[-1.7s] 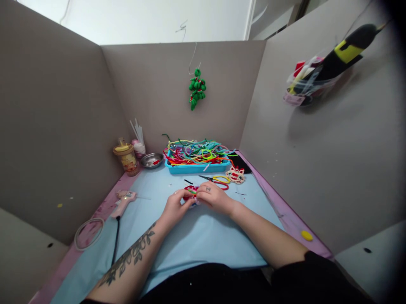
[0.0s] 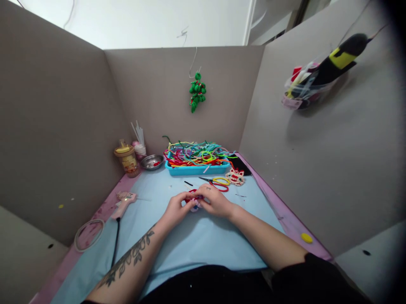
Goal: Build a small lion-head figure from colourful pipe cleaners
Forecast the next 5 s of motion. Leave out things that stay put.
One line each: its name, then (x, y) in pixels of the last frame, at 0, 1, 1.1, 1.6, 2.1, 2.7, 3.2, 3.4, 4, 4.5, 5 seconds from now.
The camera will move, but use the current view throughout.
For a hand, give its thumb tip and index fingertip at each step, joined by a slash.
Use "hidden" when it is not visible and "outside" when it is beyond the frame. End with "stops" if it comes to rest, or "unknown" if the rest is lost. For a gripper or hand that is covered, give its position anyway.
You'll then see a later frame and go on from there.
pipe-cleaner lion head: (195, 200) (193, 197) (194, 198) (194, 199) (195, 200) (195, 202) (192, 194) (192, 193) (192, 195) (191, 197) (191, 187)
left hand: (196, 202)/(196, 199) (195, 202)/(194, 200) (195, 202)/(195, 199) (196, 202)/(198, 199) (196, 202)/(197, 200) (198, 203)/(198, 201) (192, 202)/(194, 201) (194, 203)/(196, 205) (193, 203)/(194, 204) (191, 199)/(191, 190) (183, 187)/(186, 185)
right hand: (199, 201)/(193, 197) (199, 200)/(193, 195) (199, 199)/(194, 195) (199, 198)/(196, 194) (199, 198)/(194, 196) (196, 199)/(196, 201) (198, 195)/(197, 198) (197, 198)/(196, 201) (196, 200)/(196, 203) (198, 196)/(198, 199) (200, 188)/(198, 188)

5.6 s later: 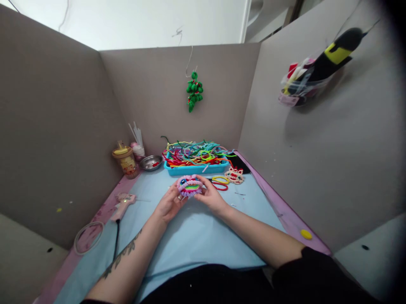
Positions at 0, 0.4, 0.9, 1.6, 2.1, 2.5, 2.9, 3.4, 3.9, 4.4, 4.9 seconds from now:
pipe-cleaner lion head: (190, 186) (189, 185) (189, 187) (186, 185) (189, 187) (189, 186) (183, 187) (184, 188) (184, 187) (188, 191) (188, 195)
left hand: (180, 186)/(182, 179) (186, 192)/(184, 178) (190, 196)/(184, 179) (190, 194)/(183, 177) (190, 197)/(184, 181) (188, 196)/(184, 181) (178, 190)/(182, 180) (179, 189)/(182, 182) (180, 192)/(181, 180) (175, 191)/(180, 184) (180, 186)/(189, 186)
right hand: (194, 197)/(196, 177) (194, 196)/(196, 178) (195, 195)/(196, 180) (196, 197)/(194, 185) (198, 194)/(197, 192) (198, 193)/(197, 192) (195, 200)/(194, 193) (195, 199)/(192, 197) (195, 200)/(197, 187) (197, 196)/(196, 180) (201, 193)/(197, 181)

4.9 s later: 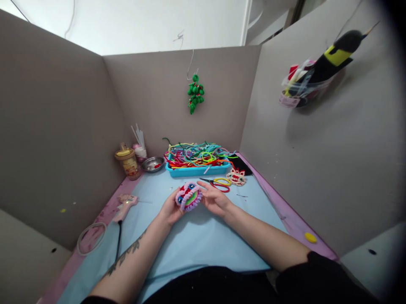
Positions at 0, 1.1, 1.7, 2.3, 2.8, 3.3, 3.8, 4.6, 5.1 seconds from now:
pipe-cleaner lion head: (189, 197) (186, 201) (187, 203) (189, 205) (190, 205) (187, 203) (189, 203) (187, 200) (186, 199)
left hand: (181, 187)/(190, 188) (178, 185)/(192, 190) (180, 187)/(192, 192) (182, 187)/(187, 193) (185, 190)/(186, 196) (182, 187)/(191, 192) (182, 187)/(192, 193) (180, 187)/(193, 189) (181, 186)/(193, 187)
right hand: (202, 194)/(198, 183) (199, 205)/(191, 194) (199, 199)/(193, 196) (198, 195)/(197, 198) (197, 196)/(197, 199) (198, 197)/(194, 196) (198, 196)/(194, 196) (197, 198)/(192, 192) (196, 201)/(191, 191)

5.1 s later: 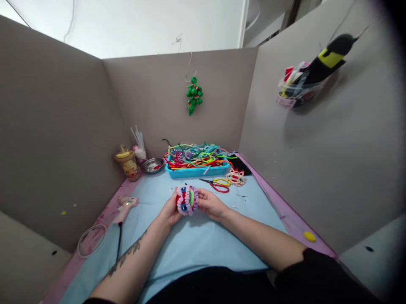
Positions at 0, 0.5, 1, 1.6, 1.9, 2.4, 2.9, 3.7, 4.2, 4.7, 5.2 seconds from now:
pipe-cleaner lion head: (187, 200) (187, 200) (187, 199) (187, 198) (186, 198) (185, 212) (170, 245) (192, 193) (188, 195) (183, 196) (184, 196)
left hand: (181, 187)/(193, 188) (180, 187)/(193, 188) (180, 188)/(192, 189) (179, 187)/(191, 188) (179, 187)/(191, 188) (182, 193)/(183, 195) (180, 190)/(179, 191) (181, 187)/(189, 191) (177, 186)/(181, 190) (182, 210)/(180, 186) (183, 208)/(182, 185)
right hand: (196, 201)/(191, 192) (196, 209)/(190, 191) (196, 201)/(190, 192) (195, 208)/(190, 191) (192, 213)/(190, 190) (195, 196)/(190, 197) (188, 250)/(175, 234) (200, 190)/(197, 186) (202, 183)/(197, 185) (200, 180)/(195, 184) (194, 200)/(189, 188)

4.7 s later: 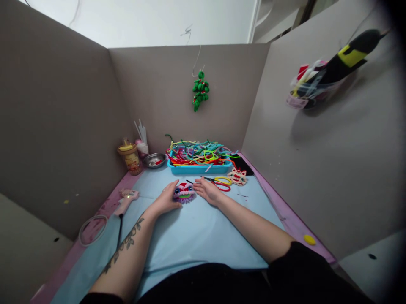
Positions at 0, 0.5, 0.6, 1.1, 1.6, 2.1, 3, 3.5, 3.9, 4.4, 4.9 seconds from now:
left hand: (182, 206)/(181, 182) (183, 204)/(184, 181) (183, 204)/(184, 181) (183, 203)/(182, 181) (183, 201)/(182, 180) (177, 201)/(179, 179) (178, 200)/(178, 177) (180, 202)/(179, 178) (182, 204)/(178, 178) (183, 203)/(178, 176) (183, 201)/(176, 175)
right hand: (202, 177)/(196, 181) (195, 196)/(190, 185) (194, 200)/(188, 184) (191, 198)/(184, 184) (191, 199)/(184, 183) (194, 199)/(187, 181) (191, 198)/(188, 182) (190, 200)/(185, 183) (189, 203)/(186, 182) (189, 203)/(186, 182) (190, 197)/(190, 178)

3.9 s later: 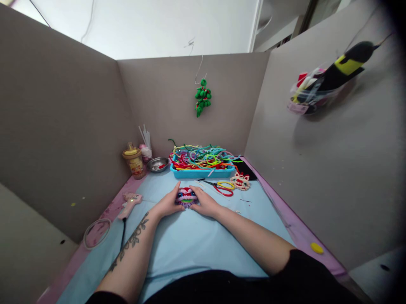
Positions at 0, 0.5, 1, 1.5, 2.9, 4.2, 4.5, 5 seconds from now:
left hand: (184, 209)/(181, 182) (185, 207)/(180, 179) (186, 205)/(179, 179) (179, 192)/(173, 178) (176, 193)/(174, 180) stops
right hand: (191, 207)/(188, 186) (191, 207)/(189, 186) (192, 201)/(193, 182) (202, 166)/(200, 168) (202, 156)/(202, 159) (195, 171)/(190, 166) (205, 157)/(200, 155) (230, 167)/(229, 167)

